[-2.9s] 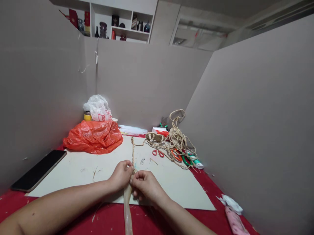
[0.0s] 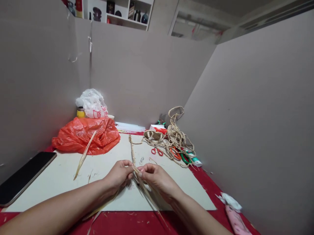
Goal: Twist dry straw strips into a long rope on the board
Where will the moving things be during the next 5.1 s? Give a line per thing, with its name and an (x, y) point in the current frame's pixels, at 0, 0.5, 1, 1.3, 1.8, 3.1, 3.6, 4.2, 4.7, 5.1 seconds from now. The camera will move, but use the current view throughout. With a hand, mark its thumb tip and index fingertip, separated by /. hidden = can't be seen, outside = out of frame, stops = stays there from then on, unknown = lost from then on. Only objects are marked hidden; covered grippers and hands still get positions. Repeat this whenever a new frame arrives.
braided straw rope: (133, 158) (134, 156) (135, 155) (136, 154) (135, 155) (136, 153) (137, 152) (138, 154) (136, 153) (135, 154)
thin dry straw strip: (151, 193) (152, 194) (169, 205) (172, 206) (150, 216) hidden hidden hidden hidden hidden
left hand: (137, 168)/(135, 169) (138, 166)/(135, 170) (139, 165)/(138, 170) (140, 165)/(137, 170) (140, 167)/(138, 173) (139, 165)/(136, 167) (140, 165)/(137, 167) (137, 176)/(141, 172) (137, 168)/(135, 176) (134, 171)/(134, 179)
right hand: (138, 173)/(143, 175) (141, 172)/(145, 170) (140, 172)/(143, 171) (140, 172)/(143, 172) (138, 171)/(140, 180) (136, 168)/(138, 175) (136, 166)/(137, 173) (135, 169)/(141, 176) (135, 171)/(139, 177) (137, 176)/(136, 183)

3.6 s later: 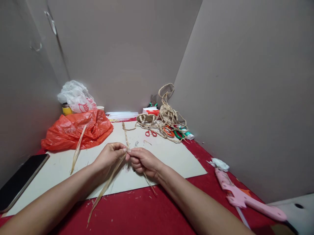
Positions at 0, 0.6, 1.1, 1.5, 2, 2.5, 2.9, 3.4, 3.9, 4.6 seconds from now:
left hand: (130, 150)/(128, 153) (129, 161)/(134, 156) (129, 153)/(128, 162) (127, 157)/(128, 164) (129, 161)/(125, 165) (130, 162)/(128, 165) (130, 160)/(128, 163) (124, 162)/(126, 167) (139, 203)/(132, 200) (127, 157)/(129, 166)
right hand: (127, 152)/(129, 159) (127, 155)/(133, 160) (126, 157)/(131, 161) (130, 161)/(130, 167) (132, 161)/(135, 167) (129, 175)/(135, 184) (126, 153)/(128, 164) (128, 160)/(132, 168) (125, 163)/(125, 167) (129, 162)/(131, 168)

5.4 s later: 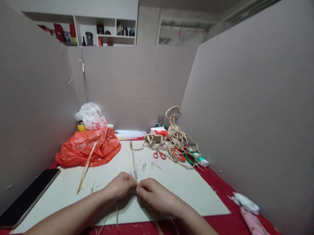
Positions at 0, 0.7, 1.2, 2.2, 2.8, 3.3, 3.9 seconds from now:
left hand: (136, 186)/(134, 192) (140, 182)/(137, 188) (136, 189)/(134, 198) (135, 181)/(136, 192) (140, 185)/(138, 194) (143, 186)/(136, 191) (143, 183)/(141, 192)
right hand: (140, 190)/(142, 201) (136, 178)/(138, 192) (137, 186)/(142, 194) (140, 190)/(139, 196) (142, 188)/(142, 195) (140, 208)/(144, 218) (137, 180)/(142, 194)

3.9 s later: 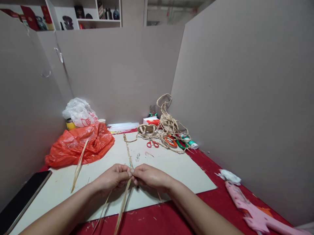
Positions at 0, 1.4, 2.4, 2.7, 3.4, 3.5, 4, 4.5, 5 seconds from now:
left hand: (135, 174)/(134, 183) (129, 173)/(130, 183) (134, 178)/(129, 186) (135, 177)/(134, 184) (127, 182)/(124, 192) (129, 188)/(130, 194) (127, 172)/(124, 183) (134, 177)/(131, 188) (134, 181)/(131, 189)
right hand: (130, 172)/(136, 184) (131, 179)/(132, 186) (137, 199)/(139, 207) (135, 164)/(139, 174) (133, 181)/(134, 189) (132, 181)/(135, 188) (129, 179)/(130, 184) (135, 183)/(133, 188) (138, 185)/(140, 193)

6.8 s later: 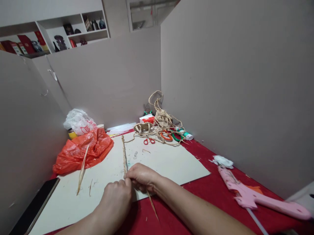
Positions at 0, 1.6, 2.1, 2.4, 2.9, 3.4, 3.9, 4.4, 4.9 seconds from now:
braided straw rope: (125, 159) (121, 163) (108, 148) (111, 152) (116, 161) stops
dry straw strip: (82, 169) (82, 169) (79, 176) (90, 175) (103, 179) (127, 210) (131, 205) (127, 203) (127, 204)
left hand: (123, 190)/(127, 186) (127, 182)/(128, 187) (131, 180)/(128, 183) (117, 163)/(127, 168) (127, 182)/(127, 186) (125, 179)/(124, 183) (125, 175)/(125, 182) stops
right hand: (127, 180)/(131, 181) (139, 160)/(141, 163) (84, 153)/(87, 154) (86, 157)/(86, 156) (94, 158)/(102, 154) (116, 194)/(124, 191) (120, 178)/(129, 178) (120, 195)/(125, 189) (120, 185)/(124, 176)

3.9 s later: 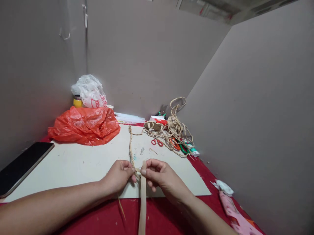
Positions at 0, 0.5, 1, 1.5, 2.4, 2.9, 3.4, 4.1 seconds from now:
dry straw strip: (143, 202) (135, 198) (131, 198) (121, 211) (122, 209) (157, 175) (134, 167) (104, 156)
thin dry straw strip: hidden hidden hidden hidden hidden (136, 179) (149, 189) (146, 176)
left hand: (138, 168)/(135, 174) (137, 167)/(134, 173) (137, 166)/(133, 172) (134, 164)/(135, 168) (137, 163)/(135, 170) (136, 162)/(134, 170) (137, 162)/(133, 170) (138, 165)/(133, 174)
right hand: (140, 171)/(144, 174) (135, 189)/(137, 182) (134, 177)/(136, 168) (129, 185)/(129, 163) (130, 183)/(132, 189) (179, 156)/(173, 159) (165, 183)/(164, 173) (110, 120)/(114, 129)

